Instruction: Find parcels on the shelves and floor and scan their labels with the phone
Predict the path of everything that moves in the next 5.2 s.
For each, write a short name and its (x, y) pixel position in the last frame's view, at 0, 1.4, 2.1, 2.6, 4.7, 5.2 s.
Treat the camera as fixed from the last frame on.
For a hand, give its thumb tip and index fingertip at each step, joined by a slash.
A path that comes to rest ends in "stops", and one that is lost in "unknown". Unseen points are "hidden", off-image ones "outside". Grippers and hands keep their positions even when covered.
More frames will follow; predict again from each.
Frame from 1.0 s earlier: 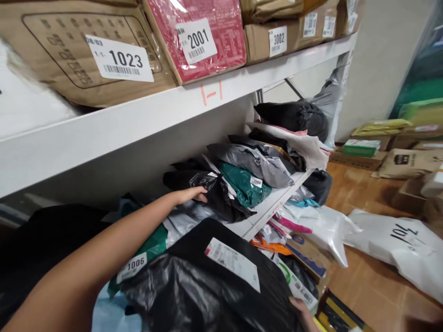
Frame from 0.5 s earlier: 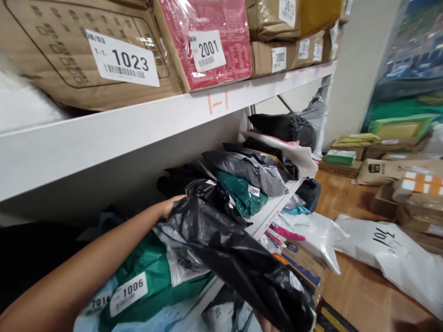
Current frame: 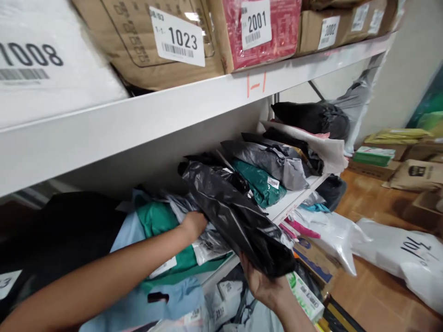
black plastic mailer bag: (235, 219) (262, 249) stops
dark gray plastic mailer bag: hidden (242, 270) (242, 270) (242, 270) (247, 265) (251, 309)
pale blue-gray flat mailer bag: hidden outside outside outside (309, 294) (309, 294)
left hand: (204, 229)/(205, 231) (216, 247)/(218, 227) outside/(242, 320) (228, 302)/(226, 294) unknown

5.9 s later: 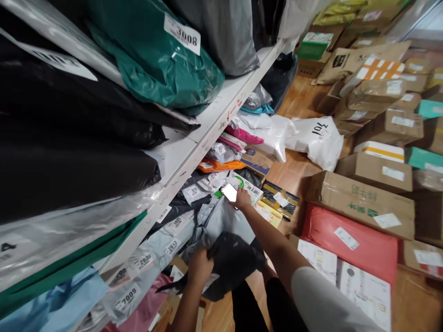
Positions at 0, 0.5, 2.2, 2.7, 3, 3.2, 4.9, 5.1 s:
dark gray plastic mailer bag: (228, 263) (224, 239) (253, 300) (248, 300) (236, 287) (229, 279) (201, 248) (202, 250)
smartphone: (230, 193) (260, 202) outside outside outside (337, 299) (246, 215) (242, 206)
left hand: (208, 258)/(212, 252) (210, 230)/(211, 228) (205, 290)/(205, 278) (203, 291)/(206, 276) unknown
right hand: (233, 197)/(236, 190) (253, 207)/(263, 199) outside/(404, 331) outside/(407, 329) outside/(383, 309) outside/(340, 278) (248, 211)/(242, 211) (241, 202)/(239, 200)

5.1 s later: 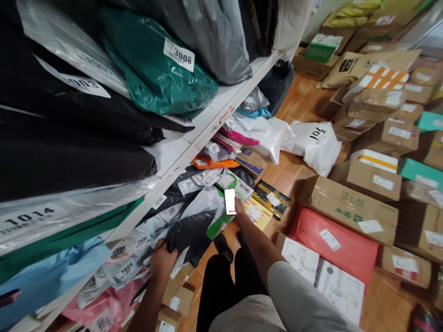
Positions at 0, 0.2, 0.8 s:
dark gray plastic mailer bag: (190, 235) (188, 241) (190, 282)
smartphone: (230, 201) (229, 203) (225, 220)
left hand: (172, 246)/(171, 243) (167, 253)/(167, 248) outside
right hand: (229, 197)/(229, 195) (224, 210)/(224, 206) (200, 272)/(198, 244)

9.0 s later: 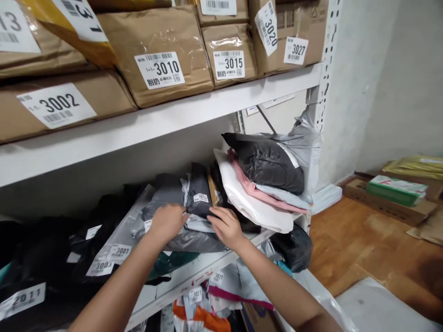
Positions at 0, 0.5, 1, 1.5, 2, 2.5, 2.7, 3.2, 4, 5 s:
dark gray plastic mailer bag: (199, 192) (198, 192) (193, 193) (198, 209) (198, 209) hidden hidden hidden hidden hidden
light gray plastic mailer bag: (194, 217) (191, 213) (159, 221) outside outside outside outside outside outside outside
left hand: (186, 216)/(184, 217) (193, 214)/(191, 213) (131, 207)/(125, 210) outside outside outside outside outside outside outside
right hand: (213, 223)/(206, 214) (199, 214)/(202, 193) (197, 216)/(199, 200) outside/(126, 320) outside outside outside unknown

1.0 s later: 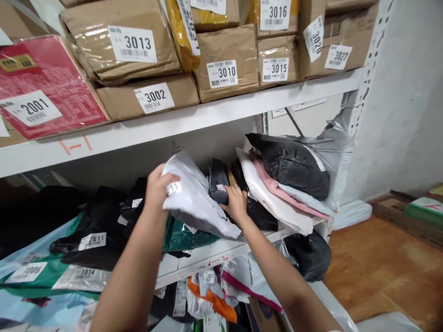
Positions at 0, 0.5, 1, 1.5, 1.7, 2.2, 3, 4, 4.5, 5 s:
dark gray plastic mailer bag: (219, 183) (222, 197) (222, 197) hidden hidden hidden hidden hidden hidden hidden
light gray plastic mailer bag: (195, 198) outside outside outside outside outside outside outside outside outside
left hand: (182, 180)/(177, 181) outside outside outside outside outside outside outside outside outside
right hand: (223, 202)/(226, 188) (168, 290)/(164, 270) outside outside outside unknown

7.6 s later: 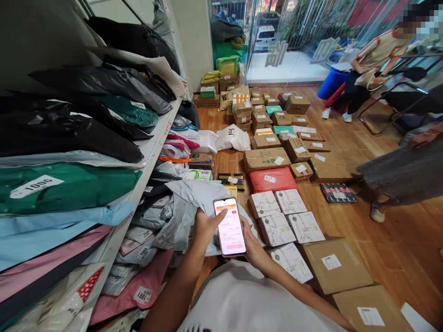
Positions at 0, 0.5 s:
left hand: (225, 210)/(218, 203) (213, 208)/(212, 203)

